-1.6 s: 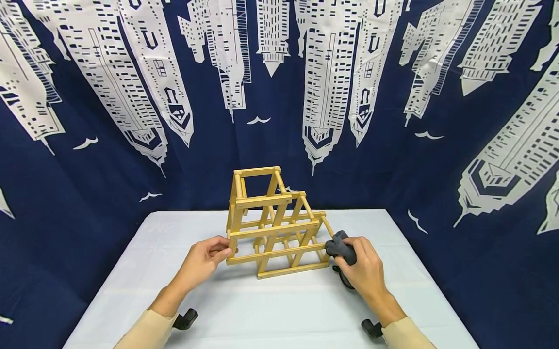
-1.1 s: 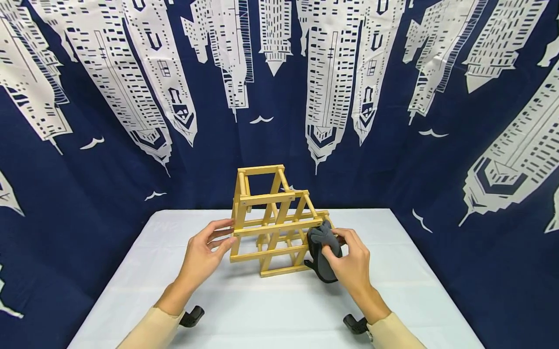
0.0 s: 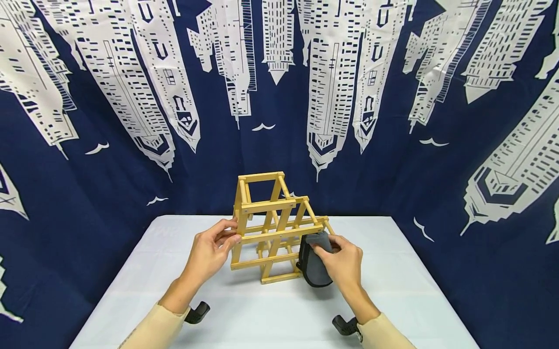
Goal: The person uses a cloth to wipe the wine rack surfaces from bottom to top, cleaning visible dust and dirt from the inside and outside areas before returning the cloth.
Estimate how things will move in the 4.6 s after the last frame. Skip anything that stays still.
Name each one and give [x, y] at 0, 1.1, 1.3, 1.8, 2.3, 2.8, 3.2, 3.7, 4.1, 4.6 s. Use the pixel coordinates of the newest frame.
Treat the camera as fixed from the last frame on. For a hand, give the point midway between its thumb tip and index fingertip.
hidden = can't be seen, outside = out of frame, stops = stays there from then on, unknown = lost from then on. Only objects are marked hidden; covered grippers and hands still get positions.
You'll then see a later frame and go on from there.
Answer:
dark gray cloth: [315, 258] [285, 261] [284, 262] [276, 258] [244, 260] [248, 269] [243, 261] [246, 252] [281, 246] [320, 236]
right hand: [323, 241] [283, 264] [283, 264] [279, 256] [248, 260] [245, 270] [247, 259] [249, 251] [286, 243] [323, 234]

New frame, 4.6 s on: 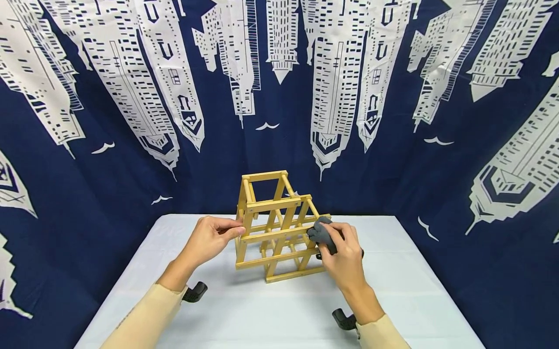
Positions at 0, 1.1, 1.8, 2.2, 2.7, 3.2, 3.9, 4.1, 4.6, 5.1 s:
dark gray cloth: [324, 235] [255, 248] [259, 242] [257, 234] [270, 235] [298, 223] [298, 223] [292, 211] [256, 215] [310, 206]
left hand: [251, 230] [246, 228] [247, 241] [246, 241] [252, 235] stops
right hand: [327, 233] [258, 247] [258, 239] [258, 232] [275, 233] [299, 224] [306, 218] [298, 211] [263, 212] [319, 204]

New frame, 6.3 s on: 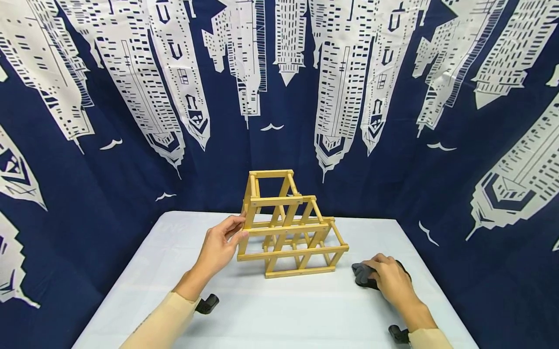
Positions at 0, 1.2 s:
left hand: [253, 228] [243, 252]

